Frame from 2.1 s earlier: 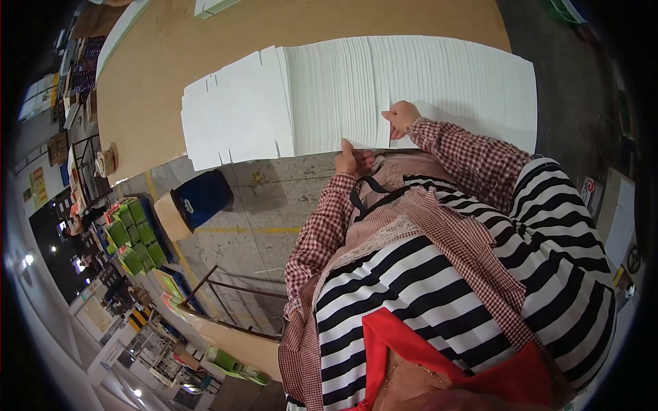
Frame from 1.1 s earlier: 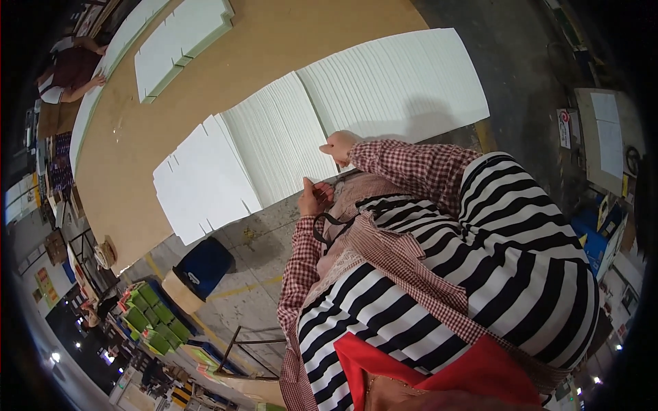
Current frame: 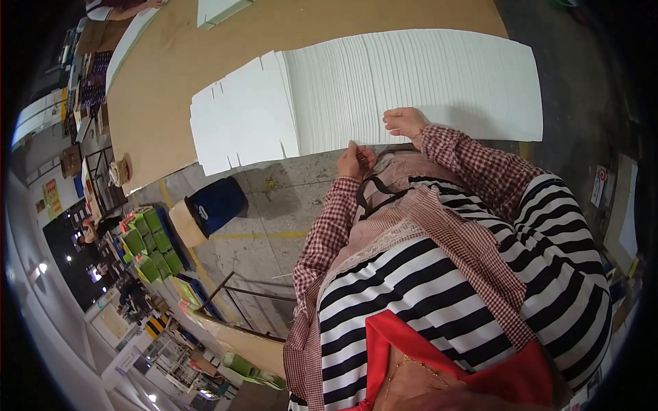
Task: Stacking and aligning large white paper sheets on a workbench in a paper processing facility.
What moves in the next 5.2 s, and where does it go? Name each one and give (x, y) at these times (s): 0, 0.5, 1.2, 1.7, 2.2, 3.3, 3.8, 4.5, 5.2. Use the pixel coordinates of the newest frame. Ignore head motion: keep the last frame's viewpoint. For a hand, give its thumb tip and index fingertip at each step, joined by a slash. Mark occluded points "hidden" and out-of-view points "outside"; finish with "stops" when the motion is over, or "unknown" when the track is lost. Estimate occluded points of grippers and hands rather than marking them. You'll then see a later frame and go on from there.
fanned stack of white paper sheets: (321, 101) (313, 101) (313, 102) (303, 102) (303, 102) (308, 109) (290, 109) (298, 112) (287, 105)
left hand: (350, 141)/(363, 148) (358, 136)/(373, 148) (358, 140)/(372, 149) (354, 146)/(367, 153) (277, 135)/(259, 115) (267, 150)/(260, 113) (255, 153)/(259, 119) (263, 97)/(255, 63) (241, 172)/(250, 153)
right hand: (384, 120)/(385, 117) (377, 108)/(379, 116) (383, 110)/(392, 118) (365, 96)/(372, 102) (366, 131)/(370, 132) (376, 132)/(377, 134) (359, 138)/(369, 127) (362, 146)/(367, 134) (310, 143)/(327, 135)

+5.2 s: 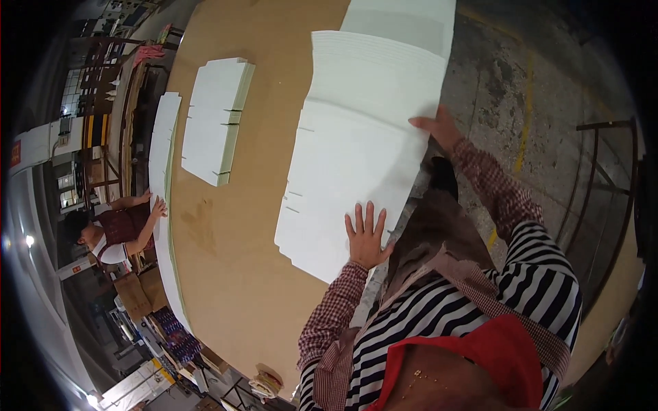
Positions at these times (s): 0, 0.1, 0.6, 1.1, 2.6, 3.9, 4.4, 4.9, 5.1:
fanned stack of white paper sheets: (362, 128) (361, 127) (364, 124) (359, 132) (352, 155) (351, 154) (345, 169) (340, 188) (351, 170)
left hand: (392, 240)/(382, 210) (391, 243)/(380, 214) (383, 250)/(375, 222) (382, 256)/(371, 230) unknown
right hand: (414, 123)/(414, 109) (413, 123)/(412, 112) (416, 112)/(409, 107) (413, 124)/(409, 118) (403, 142)/(400, 123) (402, 140)/(398, 131) (398, 156)/(391, 143) (395, 169)/(384, 149) (399, 136)/(393, 126)

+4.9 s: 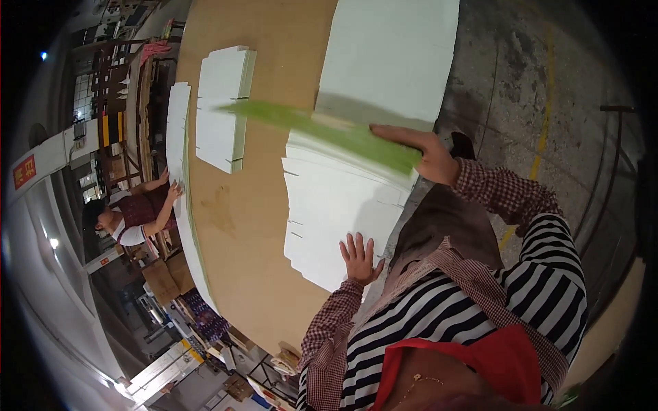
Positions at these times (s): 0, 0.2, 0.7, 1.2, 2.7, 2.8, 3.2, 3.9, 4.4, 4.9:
fanned stack of white paper sheets: (347, 170) (359, 151) (362, 144) (365, 137) (373, 138) (371, 139) (369, 135) (369, 143) (373, 131) (369, 136)
left hand: (382, 260)/(370, 238) (381, 260)/(369, 238) (380, 262)/(368, 241) (384, 265)/(369, 243) (380, 255)/(363, 235) (379, 254)/(361, 234) (389, 239)/(362, 217) stops
right hand: (401, 149)/(388, 129) (404, 113)/(399, 103) (411, 103)/(407, 92) (425, 71)/(422, 74) (427, 69)/(436, 68) (426, 69)/(436, 67) (427, 75)/(433, 68) (433, 69)/(436, 67) (449, 43)/(451, 36) (417, 42)/(424, 38)

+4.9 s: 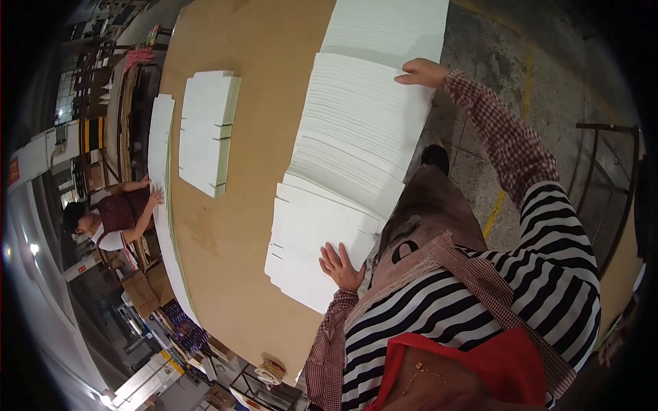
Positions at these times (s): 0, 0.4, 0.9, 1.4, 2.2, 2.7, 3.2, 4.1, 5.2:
fanned stack of white paper sheets: (347, 173) (350, 174) (351, 168) (350, 165) (350, 165) (362, 159) (352, 184) (345, 177) (338, 186)
left hand: (363, 261)/(340, 245) (364, 263)/(341, 245) (364, 262)/(340, 246) (365, 262)/(340, 246) (341, 238)/(324, 222) (308, 84)/(308, 90) (292, 127)/(273, 119) (371, 250)/(344, 234) (373, 251)/(345, 233)
right hand: (399, 82)/(406, 76) (399, 84)/(404, 77) (411, 81)/(417, 74) (404, 74)/(423, 75) (458, 84)/(452, 84) (438, 88)/(418, 94) (467, 89)/(463, 94) (418, 98)/(420, 89) (393, 143)/(392, 133)

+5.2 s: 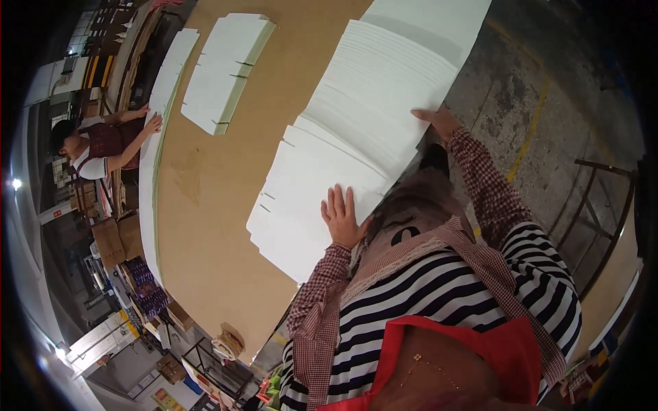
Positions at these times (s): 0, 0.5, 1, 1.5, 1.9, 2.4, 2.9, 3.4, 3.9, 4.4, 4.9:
right hand: (415, 109)/(414, 103) (413, 113)/(414, 110) (405, 131)/(406, 123) (411, 123)/(412, 117) (437, 96)/(430, 103) (435, 94)/(436, 106) (435, 94)/(436, 108) (450, 77)/(455, 74) (437, 70)/(446, 66) (431, 67)/(439, 59) (428, 64)/(441, 68)

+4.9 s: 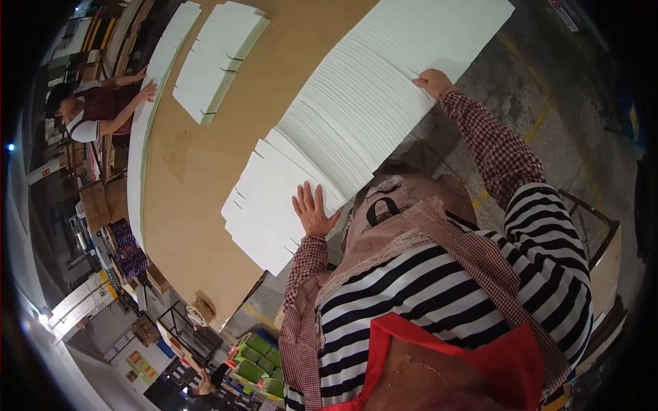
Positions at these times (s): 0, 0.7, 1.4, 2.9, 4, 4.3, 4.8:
right hand: (414, 81)/(427, 86) (415, 82)/(424, 83) (410, 85)/(426, 85) (409, 92)/(415, 91) (406, 99)/(410, 96) (399, 95)/(408, 87) (399, 91)/(411, 96)

